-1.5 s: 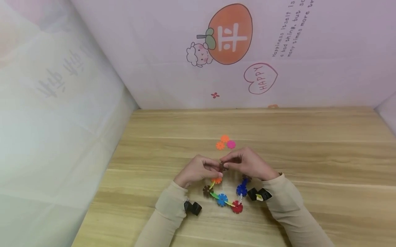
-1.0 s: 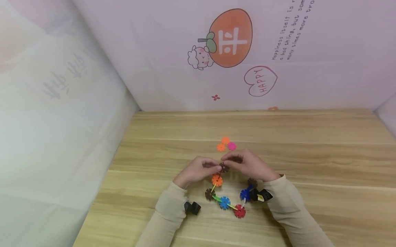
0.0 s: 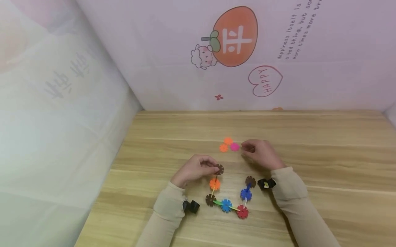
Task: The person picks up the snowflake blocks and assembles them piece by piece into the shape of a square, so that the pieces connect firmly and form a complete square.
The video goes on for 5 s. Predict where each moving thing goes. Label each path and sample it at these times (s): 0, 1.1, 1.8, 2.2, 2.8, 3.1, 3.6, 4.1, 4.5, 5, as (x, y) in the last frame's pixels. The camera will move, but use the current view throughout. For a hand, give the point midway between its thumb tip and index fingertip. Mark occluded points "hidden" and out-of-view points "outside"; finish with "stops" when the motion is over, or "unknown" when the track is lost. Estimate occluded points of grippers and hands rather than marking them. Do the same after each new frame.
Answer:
multicolored snowflake block assembly: (226, 206) (225, 206) (227, 203) (228, 201) (232, 199) stops
pink snowflake block: (235, 147) (236, 147) (243, 150) (239, 155) (233, 158) (229, 161) (226, 164) (225, 166) stops
right hand: (246, 149) (237, 148) (243, 153) (241, 157) (234, 160) (231, 164) (228, 167) stops

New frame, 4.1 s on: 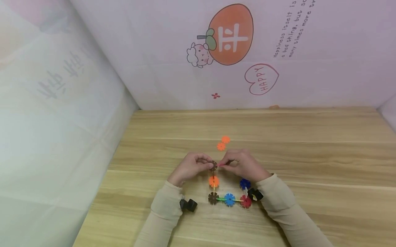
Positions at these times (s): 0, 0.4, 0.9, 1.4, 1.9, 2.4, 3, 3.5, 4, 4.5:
orange snowflake block: (226, 139) (226, 139) (226, 139) (226, 139) (226, 139) (226, 139) (226, 139) (225, 141) (232, 145) (236, 155)
right hand: (224, 168) (223, 169) (224, 168) (223, 168) (244, 151) (243, 147) (233, 142) (228, 141) (233, 146) (237, 157)

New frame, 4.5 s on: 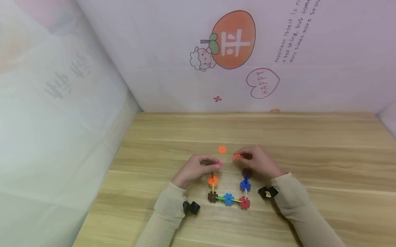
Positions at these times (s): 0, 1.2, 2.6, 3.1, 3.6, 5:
multicolored snowflake block assembly: (228, 200) (230, 188) (229, 187) (226, 187) stops
pink snowflake block: (219, 165) (221, 155) (215, 156) (213, 157) stops
orange snowflake block: (237, 156) (227, 154) (221, 156) (218, 157) stops
orange snowflake block: (222, 150) (222, 150) (222, 150) (222, 148) (224, 148) (227, 157)
left hand: (224, 165) (226, 156) (221, 155) stops
right hand: (238, 159) (230, 154) (232, 147) (225, 148) (225, 148) (230, 160)

